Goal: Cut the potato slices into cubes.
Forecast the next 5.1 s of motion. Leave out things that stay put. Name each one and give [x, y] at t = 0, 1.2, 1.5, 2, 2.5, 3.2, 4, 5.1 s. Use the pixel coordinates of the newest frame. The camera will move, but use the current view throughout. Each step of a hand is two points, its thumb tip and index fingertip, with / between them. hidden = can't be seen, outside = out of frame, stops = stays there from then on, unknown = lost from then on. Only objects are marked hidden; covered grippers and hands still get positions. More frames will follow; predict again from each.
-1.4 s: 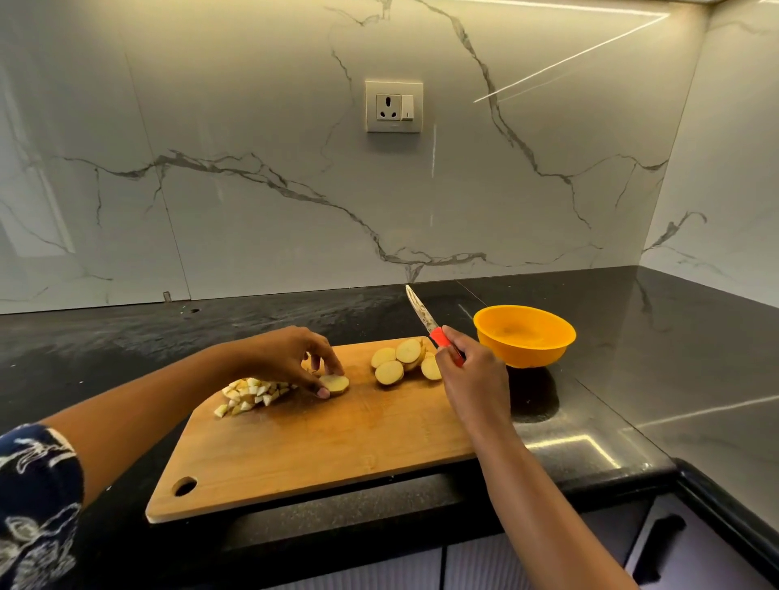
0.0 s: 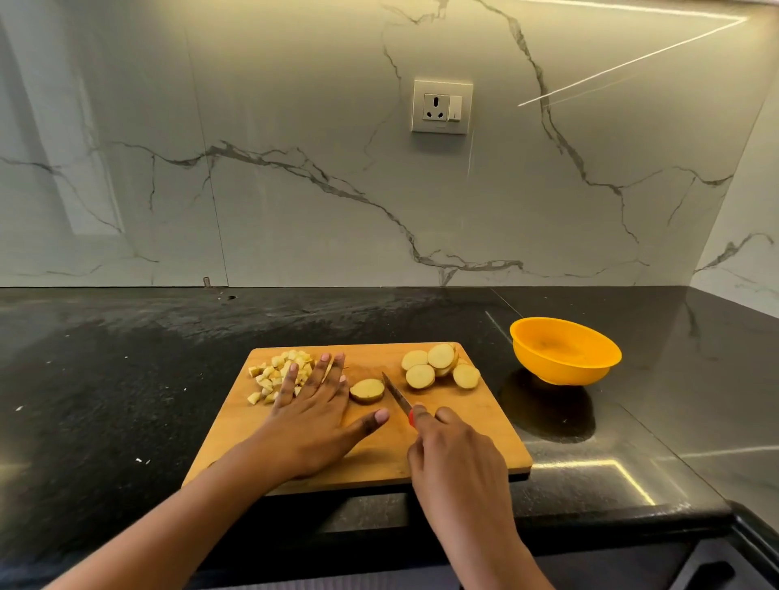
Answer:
red-handled knife: [407, 409] [394, 406] [388, 404] [392, 410] [402, 414] [378, 395] [377, 411] [430, 343]
left hand: [390, 415]/[355, 363] [319, 435]/[366, 384] [323, 434]/[367, 384] [328, 440]/[377, 389] [324, 446]/[372, 390] [326, 451]/[369, 392] [323, 442]/[360, 387] [402, 404]/[403, 384]
right hand: [408, 414]/[407, 369] [396, 422]/[391, 366] [391, 426]/[384, 370] [393, 419]/[391, 366] [390, 470]/[393, 412] [375, 409]/[374, 356] [376, 416]/[370, 366] [435, 359]/[438, 324]

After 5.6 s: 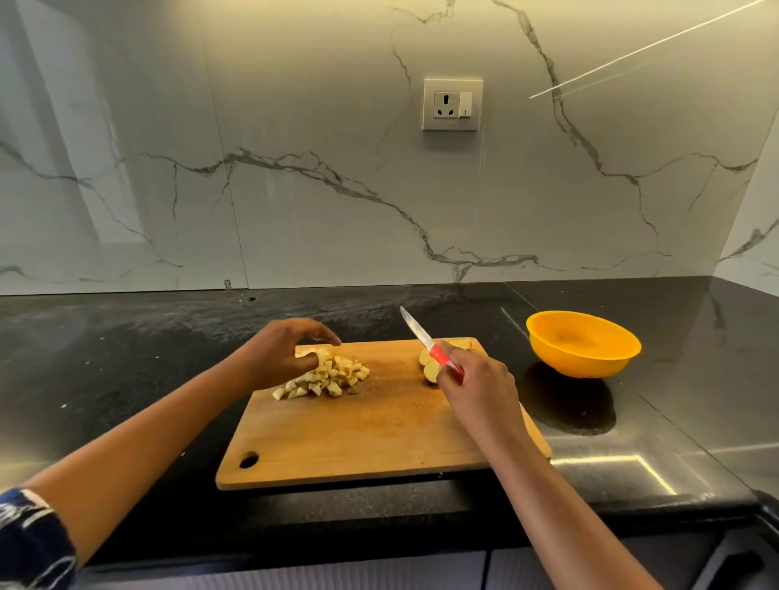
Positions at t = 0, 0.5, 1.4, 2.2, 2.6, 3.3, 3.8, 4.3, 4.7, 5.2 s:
red-handled knife: [432, 347] [435, 337] [474, 314] [469, 315] [445, 328] [419, 405] [405, 402] [424, 432] [406, 411] [386, 400]
round potato slice: [427, 358] [427, 358] [427, 358] [410, 329] [375, 391] stops
left hand: [321, 359]/[340, 342] [339, 357]/[344, 356] [421, 364]/[442, 332] [402, 345]/[426, 315] [371, 402]/[390, 366] [352, 418]/[376, 391] [348, 426]/[375, 393] [350, 424]/[373, 390] [348, 426]/[373, 391] [346, 431]/[372, 391]
right hand: [439, 357]/[441, 325] [442, 347]/[447, 320] [480, 328]/[488, 304] [474, 328]/[481, 302] [451, 340]/[460, 313] [425, 442]/[417, 400] [408, 413]/[394, 377] [435, 503]/[427, 443] [413, 460]/[403, 415] [386, 413]/[372, 361]

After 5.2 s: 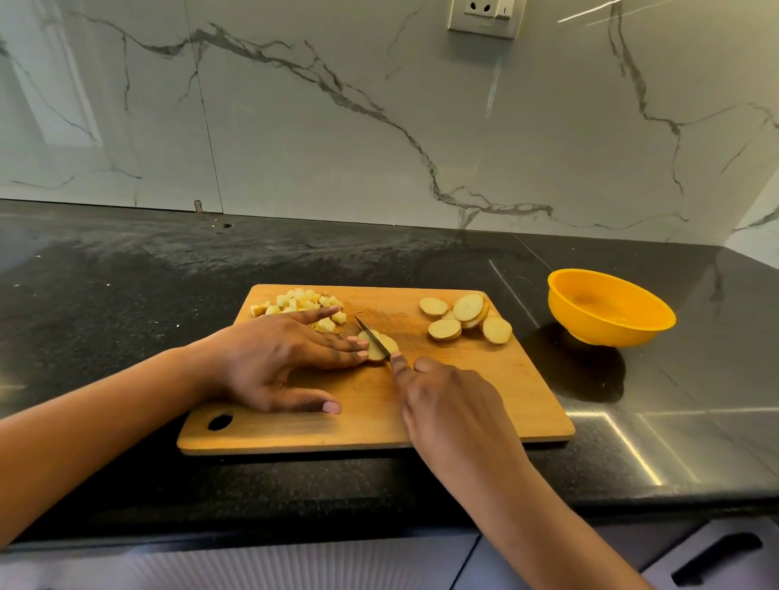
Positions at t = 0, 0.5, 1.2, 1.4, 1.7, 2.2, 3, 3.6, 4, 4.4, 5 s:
red-handled knife: [391, 360] [420, 398] [406, 372] [403, 375] [390, 369] [427, 410] [458, 288] [460, 293] [458, 363] [434, 372] [433, 361]
round potato slice: [377, 347] [378, 349] [378, 347] [379, 347] [380, 348] [379, 348] [378, 347] [394, 340] [391, 341] [392, 341] [383, 341]
left hand: [340, 391]/[371, 346] [344, 380]/[366, 349] [343, 377]/[365, 347] [342, 378]/[364, 348] [341, 383]/[364, 349] [344, 380]/[365, 352] [370, 355]/[406, 340] [411, 354]/[398, 324] [385, 361]/[398, 309] [396, 357]/[400, 326] [385, 353]/[387, 321]
right hand: [390, 375]/[376, 312] [417, 470]/[408, 411] [406, 382]/[392, 334] [406, 412]/[394, 370] [386, 370]/[373, 315] [440, 463]/[426, 420] [462, 302]/[467, 267] [464, 303]/[469, 269] [454, 367]/[449, 319] [430, 373]/[430, 319] [429, 362]/[430, 313]

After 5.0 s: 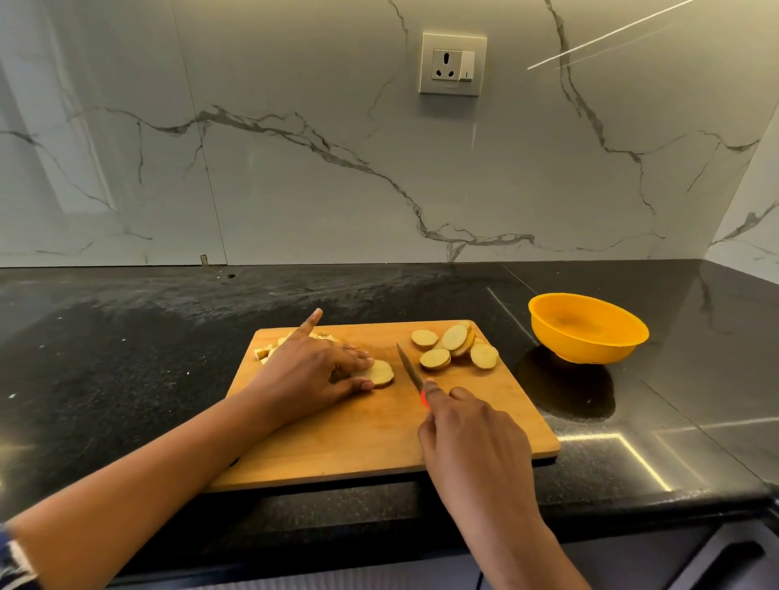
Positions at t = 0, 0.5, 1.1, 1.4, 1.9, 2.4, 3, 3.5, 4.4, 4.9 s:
red-handled knife: [421, 389] [430, 384] [401, 393] [390, 383] [410, 413] [388, 392] [396, 414] [393, 383] [422, 362] [425, 364]
left hand: [375, 384]/[380, 355] [330, 407]/[364, 367] [337, 400]/[371, 378] [341, 401]/[371, 378] [342, 401]/[373, 375] [341, 403]/[371, 375] [341, 401]/[373, 374] [338, 405]/[366, 370] [379, 344]/[363, 341] [370, 348]/[362, 345]
right hand: [417, 390]/[416, 345] [433, 386]/[426, 337] [385, 410]/[390, 352] [387, 400]/[385, 346] [402, 418]/[399, 359] [383, 395]/[383, 343] [393, 444]/[389, 375] [388, 385]/[388, 342] [421, 373]/[425, 329] [425, 372]/[429, 331]

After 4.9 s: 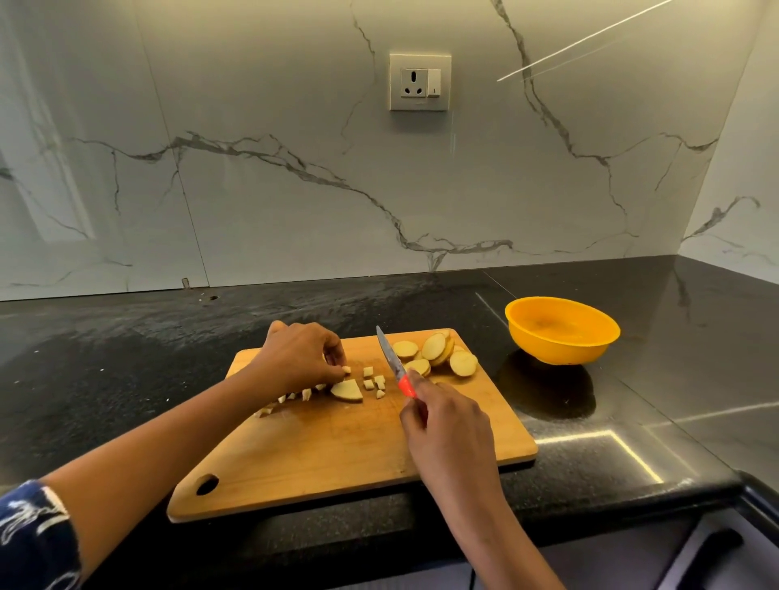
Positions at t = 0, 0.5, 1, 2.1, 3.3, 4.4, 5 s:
red-handled knife: [402, 376] [402, 379] [403, 381] [401, 380] [388, 410] [363, 424] [355, 414]
left hand: [351, 362]/[343, 360] [358, 359]/[348, 357] [359, 357]/[351, 355] [330, 366]/[340, 353] [347, 393]/[353, 359] [346, 394]/[350, 372] [338, 386]/[341, 360]
right hand: [402, 384]/[404, 342] [401, 387]/[407, 343] [404, 387]/[407, 348] [399, 390]/[404, 350] [384, 414]/[379, 366] [361, 438]/[354, 380] [351, 414]/[350, 362]

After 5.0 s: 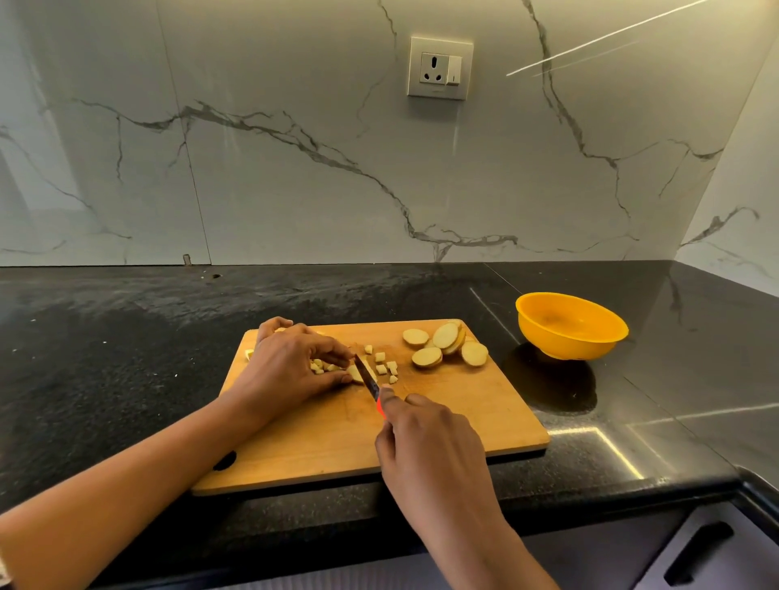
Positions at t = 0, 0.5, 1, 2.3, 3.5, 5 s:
red-handled knife: [377, 397] [367, 391] [392, 390] [423, 317] [432, 317] [444, 313]
small round potato slice: [415, 337] [415, 337] [415, 337] [415, 337] [415, 337] [399, 324]
left hand: [353, 369]/[356, 344] [352, 370]/[352, 350] [352, 363]/[363, 312] [329, 342]/[343, 338] [318, 351]/[337, 318] [398, 337]/[415, 308]
right hand: [374, 397]/[372, 345] [365, 406]/[356, 356] [403, 465]/[394, 404] [436, 331]/[435, 302] [445, 333]/[447, 304] [453, 327]/[460, 297]

